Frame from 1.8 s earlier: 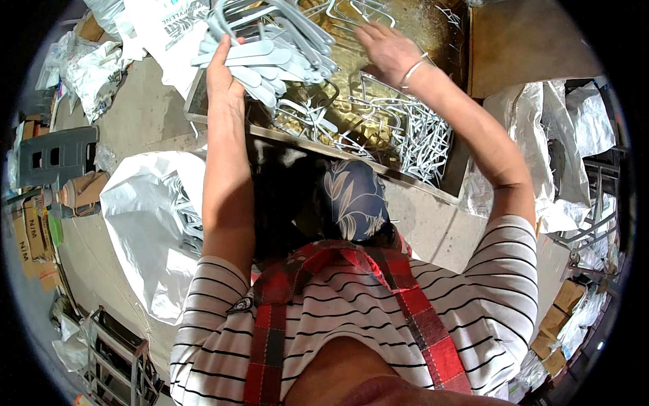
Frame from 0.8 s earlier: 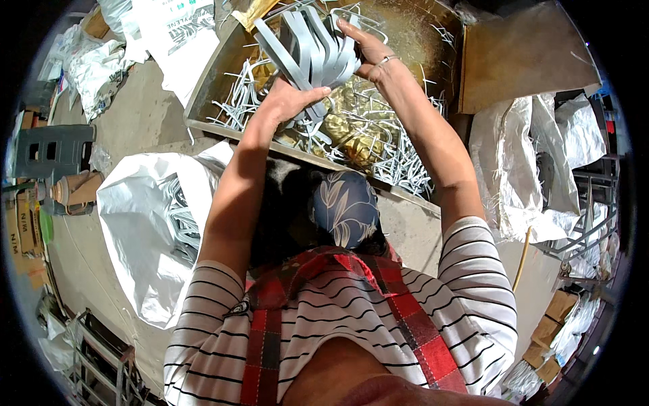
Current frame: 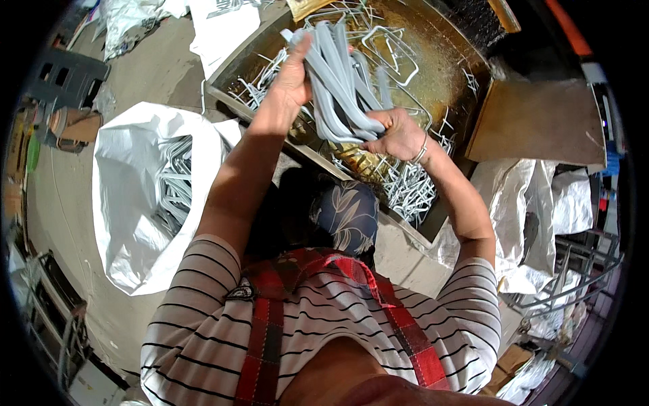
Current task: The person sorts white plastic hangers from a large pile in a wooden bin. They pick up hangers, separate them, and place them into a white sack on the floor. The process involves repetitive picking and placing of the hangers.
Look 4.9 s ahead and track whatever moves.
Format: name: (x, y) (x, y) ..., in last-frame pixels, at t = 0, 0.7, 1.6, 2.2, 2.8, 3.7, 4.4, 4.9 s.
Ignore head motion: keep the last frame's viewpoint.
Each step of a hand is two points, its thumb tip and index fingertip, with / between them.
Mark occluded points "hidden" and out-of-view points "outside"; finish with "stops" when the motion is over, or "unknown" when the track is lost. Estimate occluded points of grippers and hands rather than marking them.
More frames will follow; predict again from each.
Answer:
bundle of white plastic hangers: (340, 83) (128, 194) (161, 214) (172, 219) hidden hidden hidden hidden
bundle of white plastic hangers: hidden hidden hidden hidden hidden (262, 48) (319, 81) (277, 72)
large white woven sack: (154, 191) (154, 191) (154, 173) (163, 181) (150, 192) stops
left hand: (303, 35)/(341, 41) (118, 166)/(117, 147) (200, 154)/(199, 154) (156, 163)/(159, 161) (220, 114)/(207, 92) (277, 46)/(276, 55) (317, 58)/(317, 66) (258, 44)/(265, 50)
right hand: (365, 148)/(355, 129) (222, 126)/(239, 59) (187, 195)/(187, 187) (419, 108)/(421, 108) (408, 117)/(411, 111) (344, 73)/(356, 61) (344, 96)/(346, 74) (408, 110)/(409, 102)

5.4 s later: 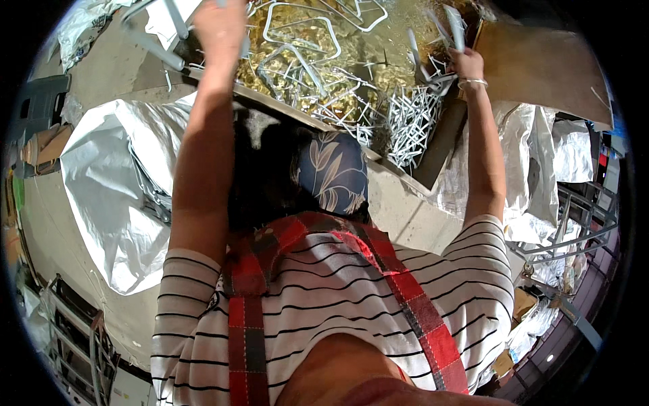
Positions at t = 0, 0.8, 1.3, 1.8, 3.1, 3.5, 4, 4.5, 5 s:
bundle of white plastic hangers: (177, 25) (245, 30) (247, 42) (243, 46) (288, 39) (295, 30) (296, 29) (286, 27) (274, 24)
left hand: outside/(244, 3) outside outside/(237, 5) outside/(238, 4) (287, 12)/(291, 16) (272, 5)/outside (282, 4)/(292, 6) outside (288, 16)/(287, 9)
right hand: (447, 47)/(446, 47) (350, 80)/(351, 77) (371, 94)/(375, 91) (353, 54)/(362, 45) (319, 62)/(320, 31) (350, 43)/(338, 45) (341, 47)/(342, 46) (335, 56)/(335, 59) (407, 27)/(403, 10)

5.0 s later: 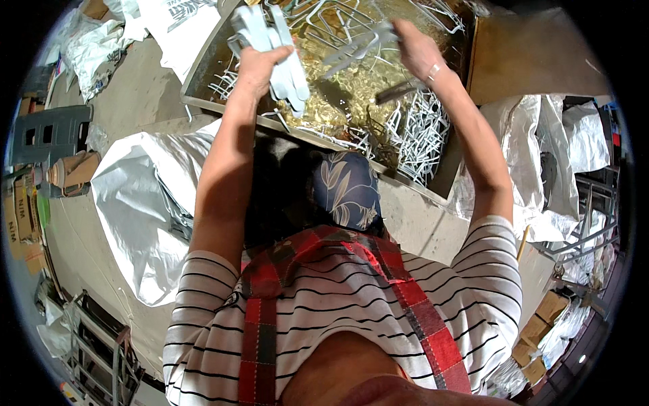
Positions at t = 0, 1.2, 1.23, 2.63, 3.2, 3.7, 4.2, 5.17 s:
bundle of white plastic hangers: (276, 56) (282, 66) (283, 65) (252, 53) (298, 37) (265, 60) (277, 71) (165, 192)
large white woven sack: (150, 213) (150, 213) (150, 213) (150, 213) (150, 213) (150, 213) (150, 213) (171, 240)
left hand: (286, 47)/(286, 41) (256, 31)/(268, 33) (256, 30)/(267, 33) (229, 38)/(224, 37) (323, 68)/(317, 48) (253, 32)/(273, 29) (264, 35)/(274, 31) (146, 296)/(130, 322)
right hand: (399, 41)/(391, 25) (309, 106)/(293, 61) (305, 103)/(292, 64) (350, 89)/(353, 84) outside/(311, 12) (326, 60)/(328, 38) (327, 79)/(324, 64) (124, 127)/(125, 117)

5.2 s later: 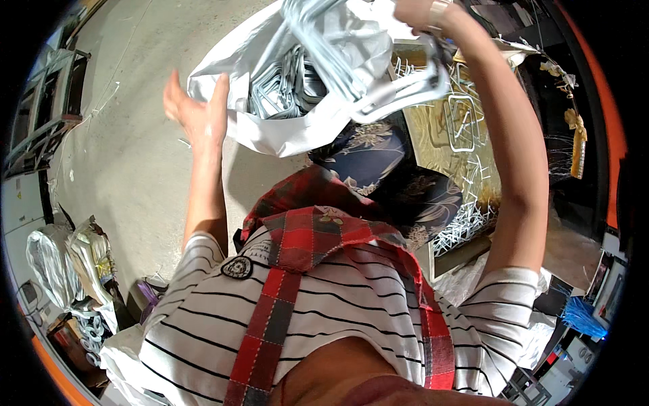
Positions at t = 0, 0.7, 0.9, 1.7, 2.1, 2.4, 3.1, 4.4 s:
bundle of white plastic hangers: (340, 63) (304, 89) (272, 95) (269, 77) stops
bundle of white plastic hangers: hidden hidden hidden (460, 117) (464, 111) (435, 110) (429, 120) (422, 122)
large white woven sack: (289, 86) (303, 78) (296, 71) (278, 60) stops
left hand: (225, 80)/(168, 76) (233, 113)/(227, 92) (222, 99)/(205, 82) (462, 107)/(461, 100) (449, 99)/(440, 102) (441, 103)/(440, 108) (426, 105)/(423, 109) (418, 101)/(412, 104)
right hand: (410, 17)/(411, 15) (271, 84)/(301, 66) (261, 74)/(289, 63) (445, 126)/(446, 125) (434, 131)/(437, 126) (438, 120)/(437, 121) (468, 100)/(468, 92) (436, 112)/(433, 121)

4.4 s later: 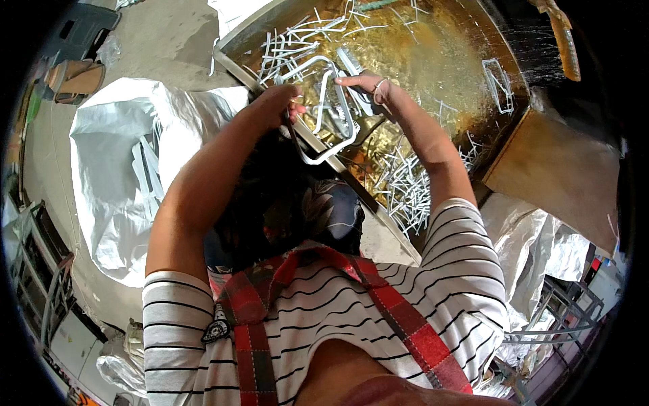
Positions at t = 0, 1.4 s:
bundle of white plastic hangers: (324, 107) (363, 67)
left hand: (301, 89)/(298, 96) (346, 18)/(350, 19)
right hand: (337, 81)/(343, 90) (460, 80)/(449, 75)

